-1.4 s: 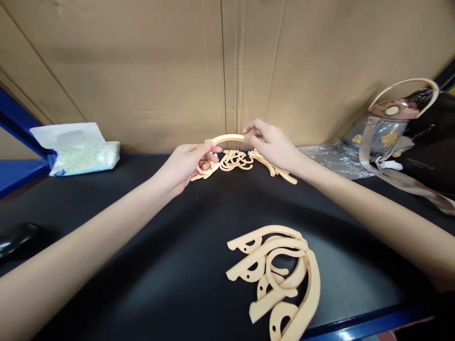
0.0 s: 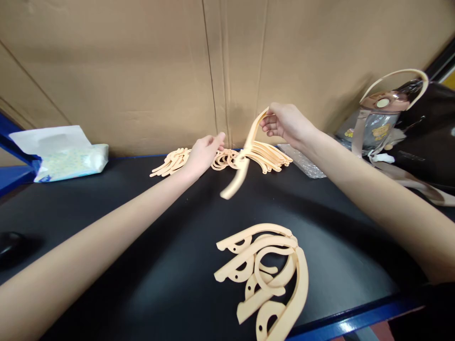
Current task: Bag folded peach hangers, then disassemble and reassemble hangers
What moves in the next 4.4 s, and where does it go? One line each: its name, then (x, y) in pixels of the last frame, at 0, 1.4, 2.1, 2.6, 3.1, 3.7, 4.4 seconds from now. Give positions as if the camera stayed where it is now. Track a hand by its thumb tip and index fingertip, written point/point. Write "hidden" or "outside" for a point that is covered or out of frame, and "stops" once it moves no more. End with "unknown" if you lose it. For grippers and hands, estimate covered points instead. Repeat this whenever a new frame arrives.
peach hanger arm section: (246, 152) (252, 146) (256, 147) hidden hidden hidden hidden
peach folding hanger: (280, 263) (280, 263) (280, 263) (280, 263) (276, 254) (271, 240) (274, 203)
left hand: (224, 134)/(224, 149) (195, 148)/(191, 149) (200, 140)/(197, 139) (219, 188)/(213, 193) (267, 289)/(242, 237) (239, 231)/(239, 234) (227, 188)/(233, 203)
right hand: (266, 113)/(264, 117) (252, 144)/(252, 150) (249, 144)/(253, 141) (244, 234)/(243, 227) (247, 223)/(252, 214) (250, 239)/(243, 225) (254, 182)/(256, 192)

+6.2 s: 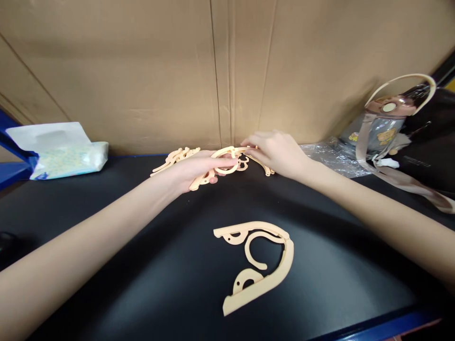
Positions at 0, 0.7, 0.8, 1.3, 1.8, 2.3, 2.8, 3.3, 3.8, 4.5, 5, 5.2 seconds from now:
peach folding hanger: (231, 155) (222, 159) (224, 158) (214, 156) (219, 153) (234, 138) (247, 141) (273, 160) (231, 143) (268, 127) (277, 143) hidden
left hand: (241, 162)/(238, 163) (242, 171)/(228, 170) (243, 170)/(228, 171) (216, 136)/(233, 145) (228, 139)/(221, 142) (224, 138)/(228, 146) (232, 145)/(239, 152) (234, 146)/(226, 146) (229, 145)/(231, 153) (234, 146)/(231, 158) (195, 151)/(189, 151) (192, 148)/(188, 147)

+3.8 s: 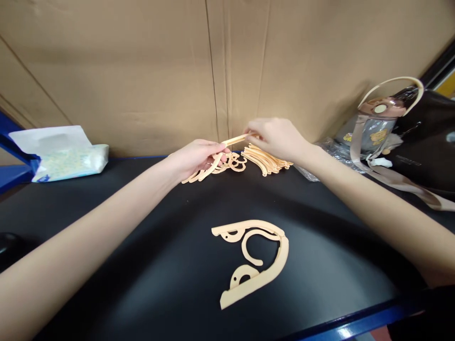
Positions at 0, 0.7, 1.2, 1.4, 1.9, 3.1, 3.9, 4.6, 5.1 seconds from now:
peach folding hanger: (227, 145) (264, 129) (274, 144) hidden hidden hidden hidden hidden hidden
peach folding hanger: (261, 253) (261, 253) (261, 253) (261, 253) (261, 253) (298, 259) (291, 179) (224, 171) (210, 188)
peach hanger end piece: hidden hidden hidden hidden hidden (226, 224) (206, 168) hidden hidden
left hand: (226, 147)/(228, 154) (230, 148)/(228, 160) (194, 152)/(188, 153) (191, 150)/(186, 149) (219, 160)/(215, 162) (238, 199)/(241, 216) (223, 156)/(216, 158) (192, 140)/(202, 157) (225, 184)/(215, 193)
right hand: (249, 137)/(250, 139) (266, 134)/(264, 138) (271, 141)/(271, 144) (269, 142)/(267, 146) (243, 174)/(244, 175) (259, 201)/(242, 195) (261, 135)/(256, 139) (259, 147)/(262, 141) (230, 182)/(229, 173)

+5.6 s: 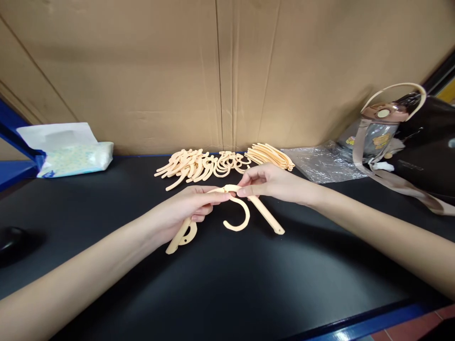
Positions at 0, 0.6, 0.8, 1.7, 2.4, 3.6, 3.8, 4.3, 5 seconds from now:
peach folding hanger: (227, 197) (214, 216) (210, 226) (212, 198) (250, 161) (317, 182) (315, 183) (297, 187) (221, 190)
peach hanger hook: hidden hidden hidden hidden (208, 192) (220, 155) (223, 161) (224, 165) hidden
left hand: (238, 194)/(232, 202) (243, 201)/(237, 216) (243, 203)/(237, 214) (203, 170)/(215, 179) (217, 167)/(221, 184) (227, 146)/(221, 150) (228, 151)/(217, 151) (222, 172)/(220, 178) (221, 185)/(224, 198)
right hand: (234, 195)/(237, 195) (244, 199)/(241, 203) (252, 167)/(255, 179) (216, 181)/(217, 207) (244, 163)/(238, 160) (266, 142)/(271, 158) (270, 140)/(269, 152) (271, 138)/(269, 138) (251, 164)/(254, 160)

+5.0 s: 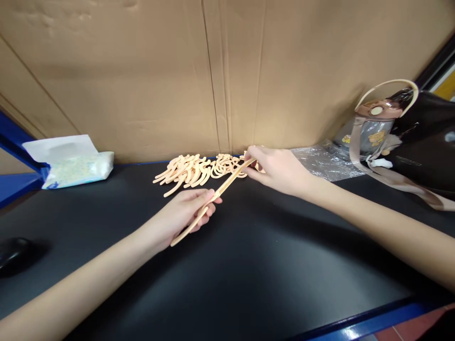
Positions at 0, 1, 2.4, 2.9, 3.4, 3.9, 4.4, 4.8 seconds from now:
peach folding hanger: (217, 194) (223, 201) (268, 148) hidden hidden hidden hidden hidden
peach hanger end piece: hidden (208, 225) (172, 160) hidden hidden hidden hidden hidden
left hand: (216, 189)/(219, 203) (229, 202)/(221, 217) (183, 155)/(173, 159) (284, 214)/(258, 187) unknown
right hand: (246, 168)/(249, 163) (242, 197)/(233, 197) (258, 141)/(265, 145) (297, 147)/(293, 147) (306, 184)/(307, 190) (239, 215)/(232, 193) (242, 216)/(231, 196) (244, 216)/(232, 196)

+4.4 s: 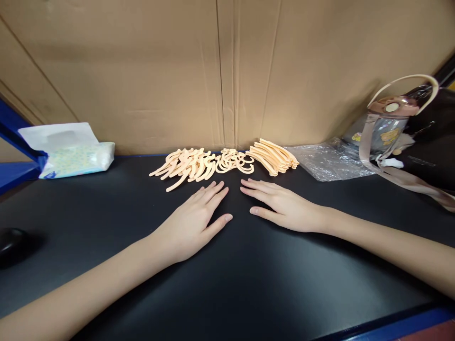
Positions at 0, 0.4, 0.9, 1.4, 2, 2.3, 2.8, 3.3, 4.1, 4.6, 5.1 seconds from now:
peach hanger end piece: hidden hidden hidden hidden hidden hidden hidden hidden (187, 175) (219, 192) (243, 234)
right hand: (250, 213)/(238, 191) (251, 212)/(239, 192) (252, 211)/(239, 191) (253, 210)/(241, 190) (253, 210)/(241, 190) (253, 210)/(241, 191) (254, 210)/(241, 193) (253, 211)/(241, 192) (254, 212)/(241, 194) (256, 203)/(243, 191) (260, 199)/(245, 190)

